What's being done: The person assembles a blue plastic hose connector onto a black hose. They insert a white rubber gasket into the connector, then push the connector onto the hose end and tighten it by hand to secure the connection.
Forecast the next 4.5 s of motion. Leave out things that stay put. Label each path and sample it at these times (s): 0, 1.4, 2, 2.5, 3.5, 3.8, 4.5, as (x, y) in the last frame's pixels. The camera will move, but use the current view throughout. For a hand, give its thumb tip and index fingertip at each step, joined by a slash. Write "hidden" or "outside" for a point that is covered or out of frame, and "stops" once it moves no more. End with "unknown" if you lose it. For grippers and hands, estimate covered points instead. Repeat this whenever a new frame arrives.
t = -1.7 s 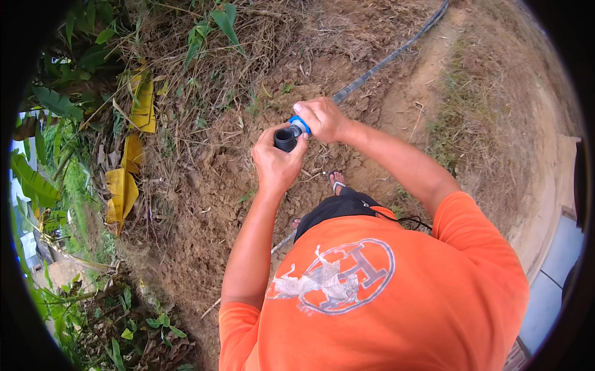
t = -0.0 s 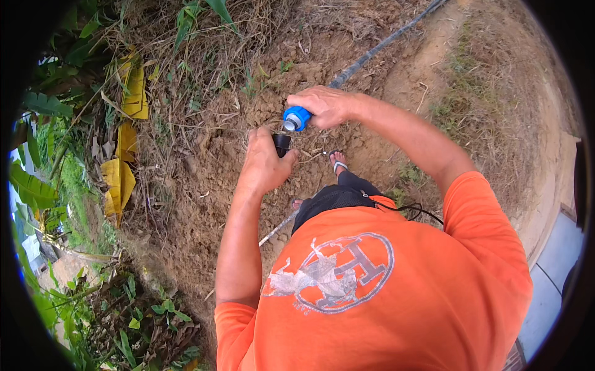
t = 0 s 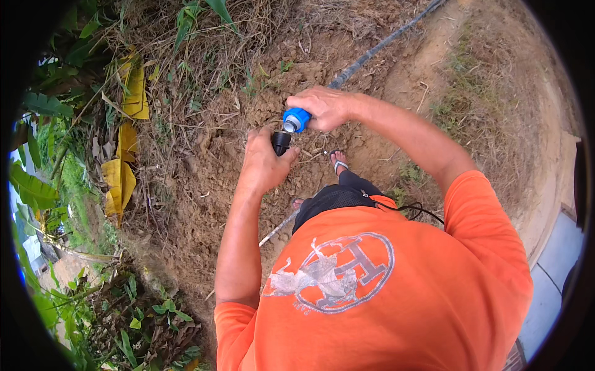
black hose: (379, 48) (339, 95) (333, 106) (339, 101) (348, 83) (349, 82) (343, 77)
blue compression nut: (297, 118) (289, 155) (290, 164) (294, 159) (303, 148) (304, 150) (296, 141)
black connector body: (280, 142) (279, 165) (282, 174) (272, 176) (286, 165) (287, 164) (282, 166)
left hand: (294, 153)/(271, 135) (293, 162)/(279, 153) (291, 175)/(281, 164) (291, 173)/(281, 161) (304, 155)/(295, 153) (305, 155)/(297, 154) (292, 171)/(271, 152)
right hand: (309, 127)/(297, 114) (298, 162)/(293, 147) (299, 170)/(293, 153) (304, 168)/(298, 150) (309, 160)/(303, 140) (311, 163)/(304, 144) (304, 154)/(297, 136)

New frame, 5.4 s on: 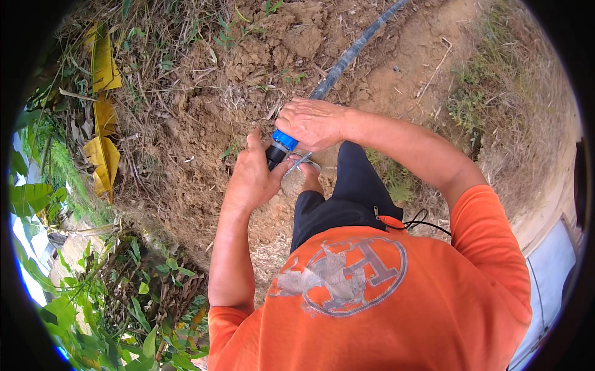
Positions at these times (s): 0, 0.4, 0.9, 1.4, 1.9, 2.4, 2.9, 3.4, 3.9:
black hose: (353, 51) (353, 55) (354, 56) (350, 55) (350, 56) (353, 53) (356, 46) (364, 33) (353, 25)
blue compression nut: (285, 140) (284, 139) (284, 144) (288, 140) (287, 140) (295, 137) (296, 136) (302, 137) (296, 129)
black connector body: (275, 155) (274, 152) (274, 155) (280, 151) (280, 149) (286, 146) (286, 147) (292, 148) (269, 143)
blue compression nut: hidden hidden hidden hidden hidden hidden (275, 160) (286, 158) (257, 154)
left hand: (289, 161)/(259, 130) (288, 164)/(267, 143) (285, 160)/(268, 147) (287, 162)/(269, 146) (288, 157)/(269, 140) (300, 160)/(276, 139) (292, 161)/(280, 149) (294, 160)/(286, 149) (272, 156)/(270, 146)
right hand: (297, 140)/(290, 125) (298, 143)/(290, 126) (300, 148)/(288, 129) (297, 148)/(291, 131) (298, 145)/(291, 130) (301, 145)/(291, 128) (301, 138)/(292, 127) (313, 141)/(303, 135) (306, 135)/(297, 128)

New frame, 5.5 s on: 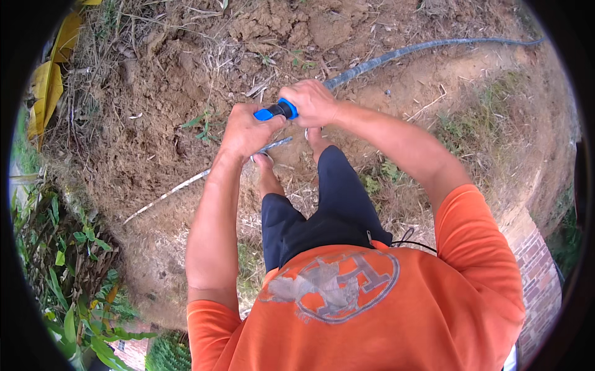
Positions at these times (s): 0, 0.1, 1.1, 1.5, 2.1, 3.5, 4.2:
black hose: (409, 48) (407, 47) (411, 49) (408, 45) (406, 48) (390, 45) (384, 48)
blue compression nut: (263, 115) (261, 115) (274, 127) (264, 126) stops
left hand: (279, 122)/(269, 126) (279, 123)/(268, 127) (285, 126)/(278, 114) (279, 125)/(261, 113) (272, 128)/(262, 120) (255, 108)/(267, 124) (263, 115)/(264, 119)
right hand: (294, 113)/(285, 102) (296, 114)/(287, 104) (310, 128)/(300, 123) (292, 134)/(279, 118) (286, 128)/(281, 117) (283, 121)/(278, 113) (279, 124)/(277, 113)

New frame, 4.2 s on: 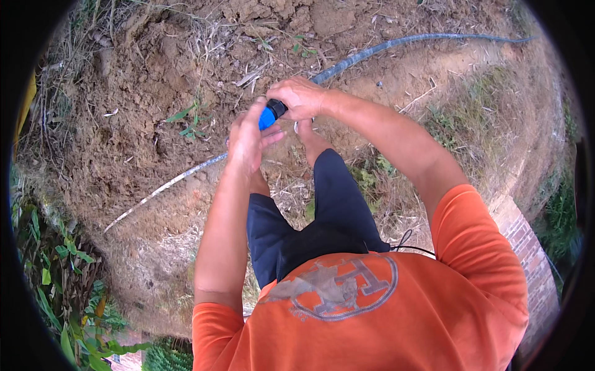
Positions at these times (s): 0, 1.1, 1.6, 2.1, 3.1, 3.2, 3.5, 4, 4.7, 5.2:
black hose: (400, 41) (393, 46) (392, 45) (392, 44) (371, 53) (368, 53) (364, 57) (363, 58) (359, 57) (369, 45)
black connector body: (277, 108) (274, 111) (273, 113) (273, 111) (269, 110) (267, 112) (267, 114) (268, 114) (266, 112) (260, 103)
blue compression nut: (267, 119) (260, 122) (261, 123) (262, 123) (252, 121) (252, 121) (254, 126) (251, 123) (247, 121) (245, 124)
left hand: (265, 104)/(263, 109) (251, 103)/(262, 113) (256, 108)/(264, 115) (261, 112)/(260, 112) (260, 113)/(256, 109) (266, 117)/(257, 110) (248, 107)/(260, 120) (264, 119)/(256, 114) (260, 116)/(253, 109) (240, 109)/(249, 110)
right hand: (280, 115)/(278, 103) (280, 114)/(275, 105) (280, 118)/(274, 107) (278, 118)/(274, 107) (276, 117)/(270, 109) (277, 116)/(270, 109) (274, 117)/(270, 108) (276, 118)/(271, 110) (274, 116)/(270, 107) (270, 111)/(265, 99)

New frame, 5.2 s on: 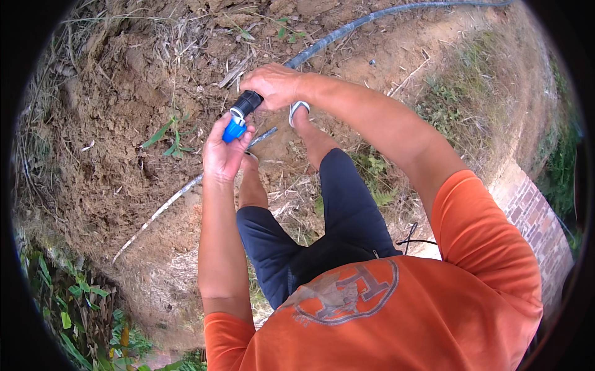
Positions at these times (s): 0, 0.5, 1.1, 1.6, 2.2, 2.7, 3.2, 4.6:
black hose: (363, 20) (361, 16) (364, 14) (362, 17) (364, 13) (361, 15) (391, 16) (391, 16)
black connector body: (247, 103) (241, 94) (238, 91) (241, 92) (239, 88) (240, 93) hidden hidden
blue compression nut: (234, 131) (224, 117) (222, 117) (229, 118) (227, 112) (221, 123) (179, 180) outside
thin white gasket ring: (236, 113) (222, 99) (218, 101) (224, 102) (225, 101) (215, 111) (191, 163) hidden
left hand: (225, 114)/(236, 113) (219, 99)/(222, 96) (215, 102)/(220, 99) (222, 102)/(223, 98) (222, 98)/(222, 93) (215, 106)/(214, 102) (197, 163)/(185, 156) outside
right hand: (260, 110)/(251, 98) (251, 98)/(244, 87) (247, 103)/(234, 88) (247, 103)/(237, 89) (247, 101)/(238, 87) (242, 108)/(224, 90) (189, 168)/(176, 144) (173, 364)/(174, 353)

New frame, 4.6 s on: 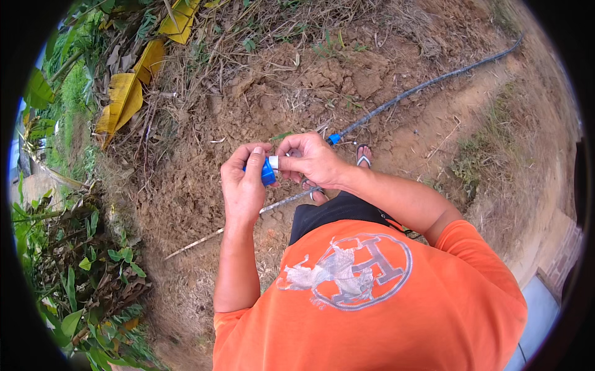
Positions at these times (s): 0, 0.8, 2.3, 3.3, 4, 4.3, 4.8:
blue compression nut: (266, 173) (314, 161) (283, 207) hidden (245, 246) (242, 250) (233, 250)
thin white gasket ring: hidden (323, 150) (324, 173) (250, 196) (245, 225) (243, 231) (234, 229)
wide white grip ring: (273, 162) hidden (324, 183) (252, 210) (255, 234) (251, 240) (240, 237)
dusty grey-black hose: (216, 234) (216, 234) (239, 197) (180, 255) (185, 263) stops
left hand: (259, 149)/(269, 150) (331, 156)/(323, 150) (296, 198)/(288, 198) (257, 213)/(252, 204) (254, 238)/(245, 233) (251, 244)/(243, 235) (239, 242)/(235, 235)
right hand: (273, 161)/(275, 163) (328, 147)/(325, 154) (323, 195)/(325, 183) (256, 218)/(256, 206) (256, 238)/(251, 231) (251, 237)/(249, 235) (243, 229)/(243, 231)

